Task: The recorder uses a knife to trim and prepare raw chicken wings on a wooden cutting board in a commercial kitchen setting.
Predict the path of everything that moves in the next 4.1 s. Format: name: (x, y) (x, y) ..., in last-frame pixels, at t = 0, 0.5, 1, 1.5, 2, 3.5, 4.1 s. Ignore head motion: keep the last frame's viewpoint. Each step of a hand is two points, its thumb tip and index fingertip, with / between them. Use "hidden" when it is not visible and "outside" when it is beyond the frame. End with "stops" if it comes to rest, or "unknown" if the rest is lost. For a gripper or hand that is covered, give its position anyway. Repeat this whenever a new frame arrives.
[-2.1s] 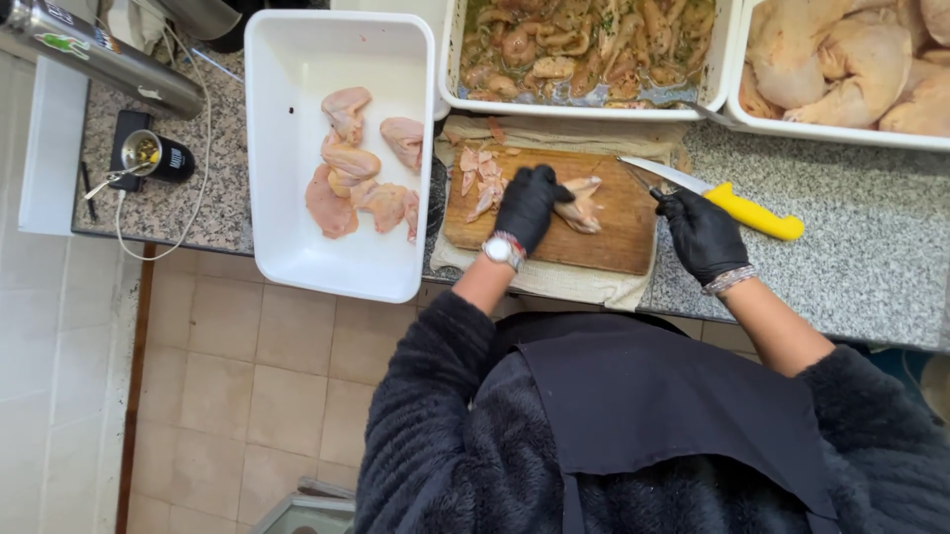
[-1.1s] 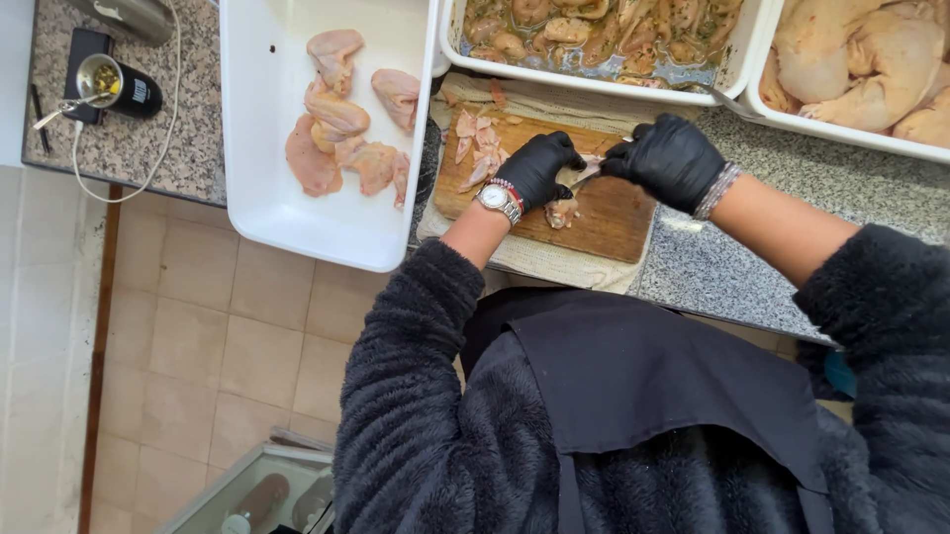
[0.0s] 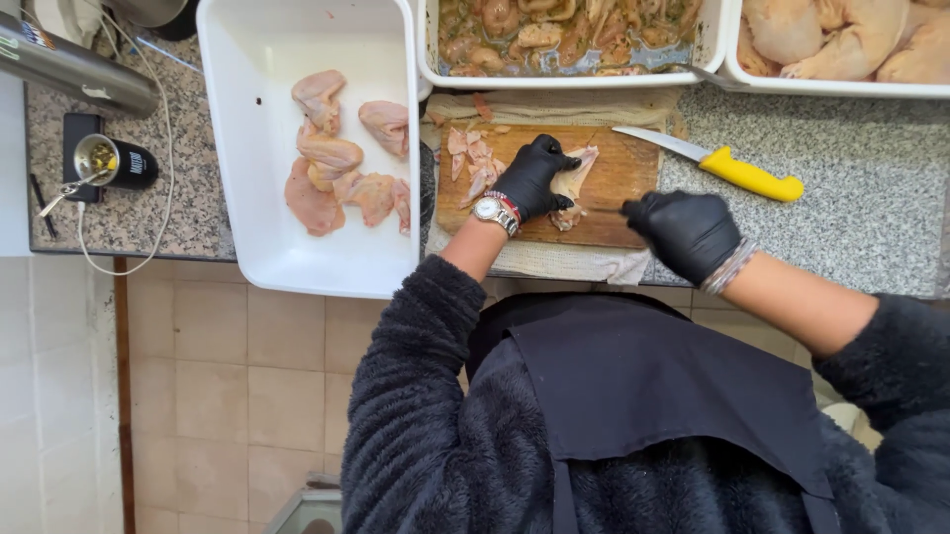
raw chicken wing, partly trimmed: (572, 185) (566, 186) (572, 183) (582, 203) (559, 212) (590, 182) (590, 187)
small black-handled knife: (620, 212) (591, 174) (612, 173) (622, 178) (622, 159) (659, 163) (589, 199)
left hand: (567, 205)/(577, 158) (566, 208)/(574, 160) (577, 201)/(571, 162) (579, 198)/(567, 191) (561, 210)/(540, 195) (554, 168)/(555, 169) (561, 186)/(554, 194)
right hand: (641, 228)/(630, 217) (620, 164)/(602, 171) (641, 169)/(628, 173) (651, 176)/(635, 177) (645, 165)/(634, 160) (664, 179)/(670, 156) (597, 219)/(593, 201)

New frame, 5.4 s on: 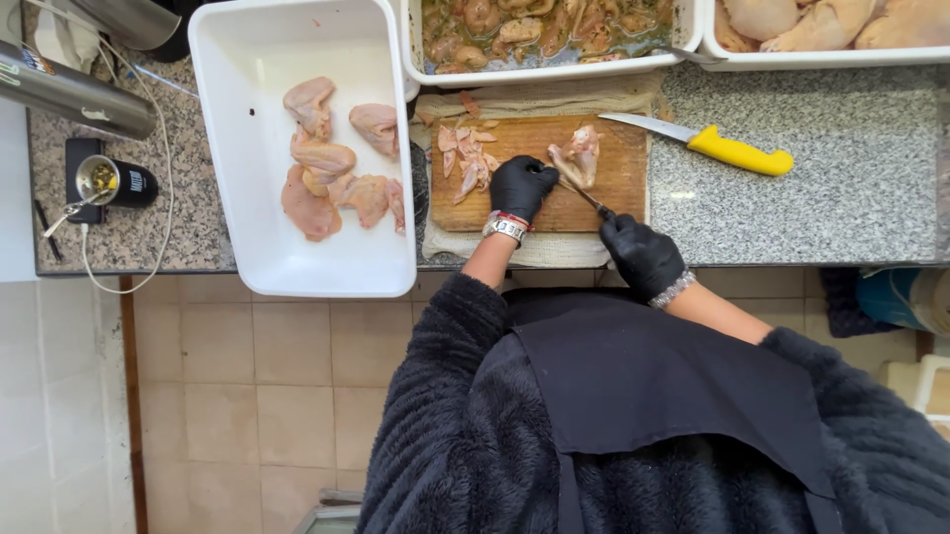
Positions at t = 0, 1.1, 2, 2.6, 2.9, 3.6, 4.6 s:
raw chicken wing, partly trimmed: (577, 159) (539, 165) (545, 182) (546, 164) (568, 173) (575, 162) (552, 162)
small black-handled knife: (597, 206) (598, 211) (575, 216) (651, 173) (667, 170) (654, 180) (616, 187)
left hand: (555, 171)/(542, 169) (515, 173)/(502, 174) (483, 181)/(473, 180) (563, 196)/(539, 167) (555, 152)/(551, 147) (567, 161)/(574, 163) (574, 182)/(554, 182)
right hand: (618, 234)/(610, 226) (615, 227)/(611, 217) (597, 230)/(584, 219) (660, 192)/(664, 177) (675, 190)/(681, 175) (667, 197)/(671, 188) (628, 200)/(637, 193)

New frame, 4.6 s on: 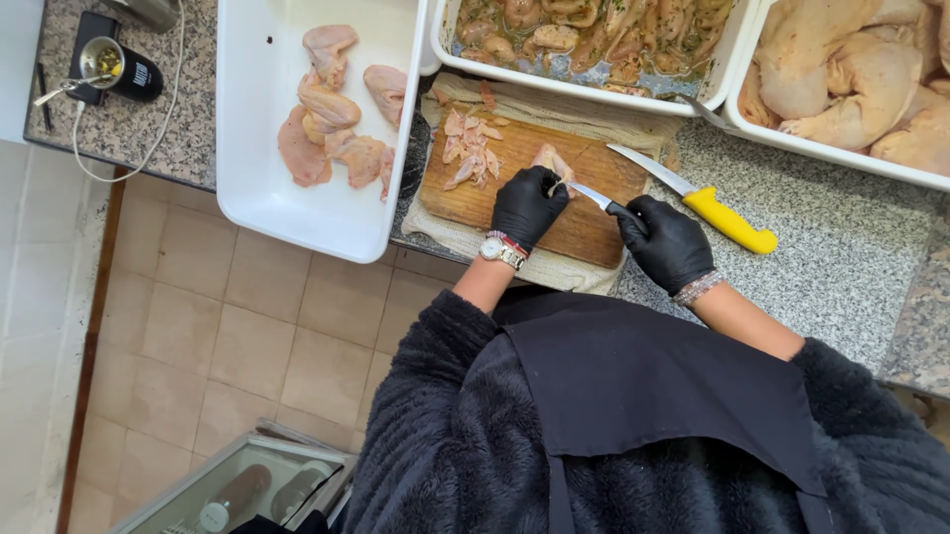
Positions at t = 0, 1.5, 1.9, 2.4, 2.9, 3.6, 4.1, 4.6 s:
raw chicken wing, partly trimmed: (554, 165) (567, 185) (561, 184) (557, 185) (559, 183) (575, 181) (556, 178) (569, 188)
small black-handled knife: (609, 205) (586, 164) (621, 193) (619, 206) (594, 212) (607, 198) (602, 183) (638, 167)
left hand: (571, 190)/(552, 185) (572, 215)/(568, 211) (572, 202)/(544, 186) (547, 195)/(543, 185) (558, 204)/(544, 199) (564, 213)/(557, 202) (573, 191)/(559, 202) (553, 209)/(545, 198)
right hand: (616, 221)/(628, 215) (595, 188)/(604, 178) (626, 205)/(641, 204) (622, 220)/(641, 219) (600, 225)/(619, 223) (606, 209)/(619, 201) (607, 201)/(622, 195) (643, 189)/(659, 186)

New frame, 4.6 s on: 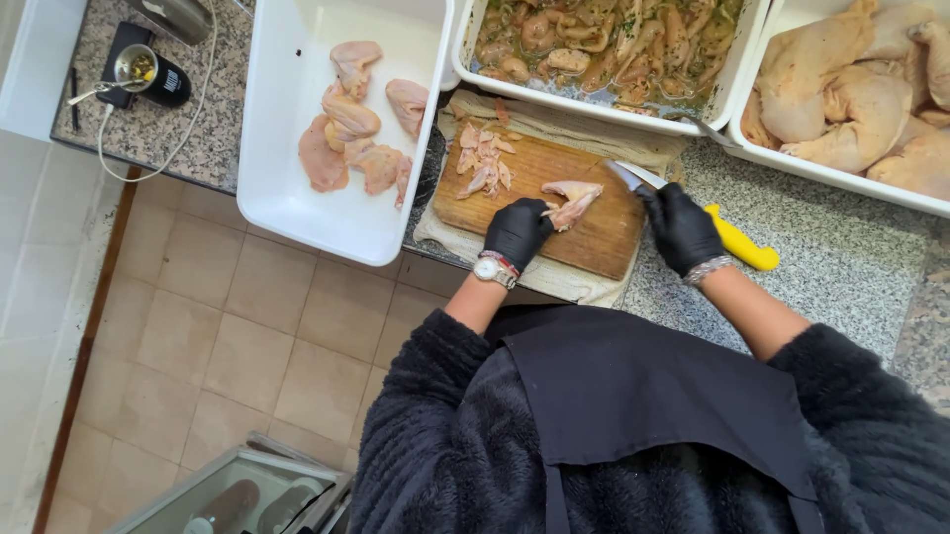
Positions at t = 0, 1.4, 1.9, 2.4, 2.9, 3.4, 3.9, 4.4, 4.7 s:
raw chicken wing, partly trimmed: (573, 200) (589, 193) (593, 214) (582, 204) (582, 204) (593, 224) (636, 40) (679, 29) (690, 67)
small black-handled knife: (638, 185) (610, 224) (614, 231) (658, 241) (649, 232) (673, 242) stops
metal serving utensil: (705, 129) (705, 129) (705, 129) (705, 129) (705, 129) (716, 122) (731, 70) outside outside
left hand: (557, 220)/(550, 211) (585, 220)/(592, 216) (604, 203)/(606, 196) (517, 141)/(532, 129) (519, 160)/(520, 141) (594, 203)/(599, 201) (633, 53)/(648, 49) (671, 45)/(671, 22) (670, 65)/(673, 62)
right hand: (644, 205)/(659, 202) (618, 223)/(623, 232) (625, 230)/(622, 244) (680, 245)/(667, 254) (655, 242)/(667, 236) (700, 134)/(744, 113) (764, 62)/(750, 70) outside/(687, 4) outside

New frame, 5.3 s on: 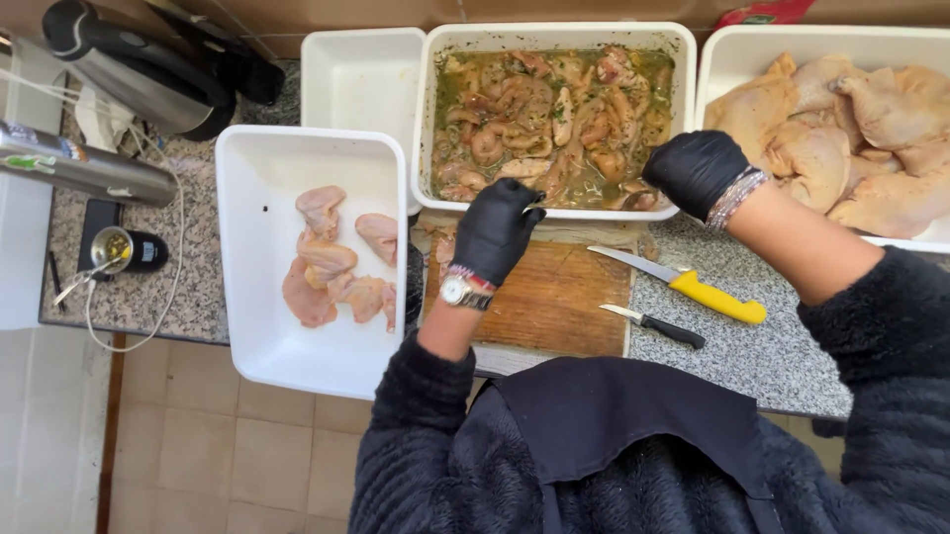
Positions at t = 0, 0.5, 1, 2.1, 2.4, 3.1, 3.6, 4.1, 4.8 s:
yellow-handled knife: (681, 282) (681, 282) (681, 282) (681, 282) (681, 282) (667, 280) (630, 304) (560, 316) (546, 293)
raw chicken wing, yellowish skin: (327, 257) (327, 257) (327, 257) (270, 249) (386, 289) (548, 280) (547, 279) (540, 262) (517, 257)
metal serving utensil: (641, 190) (644, 186) hidden hidden (643, 217) stops
left hand: (540, 210)/(542, 198) (380, 296)/(375, 284) (305, 346)/(301, 339) (266, 271)/(246, 257) (367, 317)/(336, 263) (517, 305)/(505, 295) (532, 304)/(517, 286) (518, 294)/(513, 289) (509, 294)/(507, 296)
right hand: (665, 176)/(654, 180) (666, 182)/(667, 185) (620, 235)/(628, 231) (480, 312)/(494, 314) (508, 333)/(511, 322) (666, 318)/(689, 293) (615, 345)/(638, 333) (550, 349)/(572, 335) (533, 322)/(556, 306)

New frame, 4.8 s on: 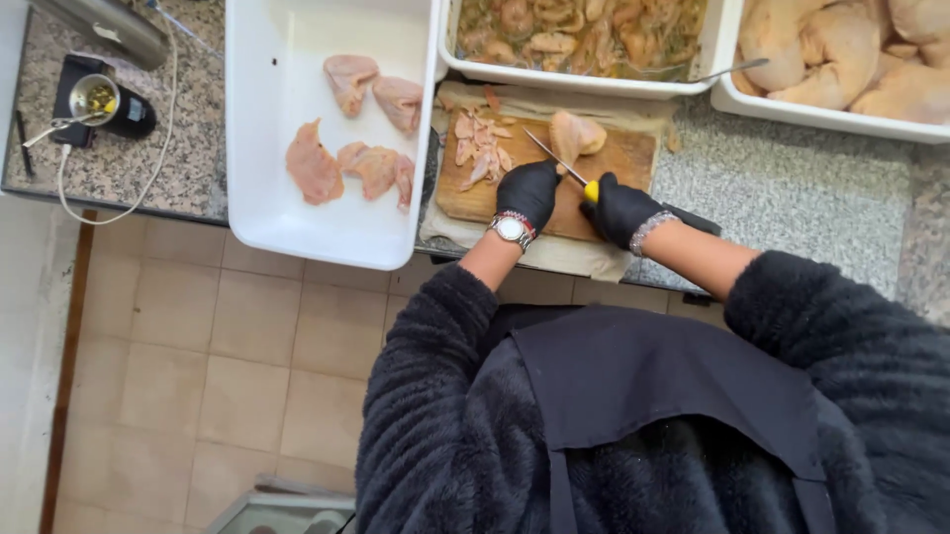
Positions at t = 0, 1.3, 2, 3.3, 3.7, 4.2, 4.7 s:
small black-handled knife: (683, 218) (683, 218) (683, 218) (606, 172) (614, 147) (594, 191) (615, 192)
yellow-handled knife: (589, 188) (628, 227) (698, 178) hidden (700, 183) stops
raw chicken wing, yellowish skin: (573, 138) (595, 165) (618, 178) (562, 190) stops
left hand: (562, 175)/(557, 180) (533, 164)/(525, 177) (610, 178)/(632, 160) (556, 196)/(564, 170) (556, 184)/(566, 168) (554, 199)/(569, 166) (551, 194)/(568, 163)
right hand: (583, 206)/(606, 193) (621, 242)/(628, 229) (689, 203)/(712, 185) (635, 161)/(613, 168) (638, 140)/(626, 145) (605, 195)/(609, 197) (630, 198)/(617, 194)

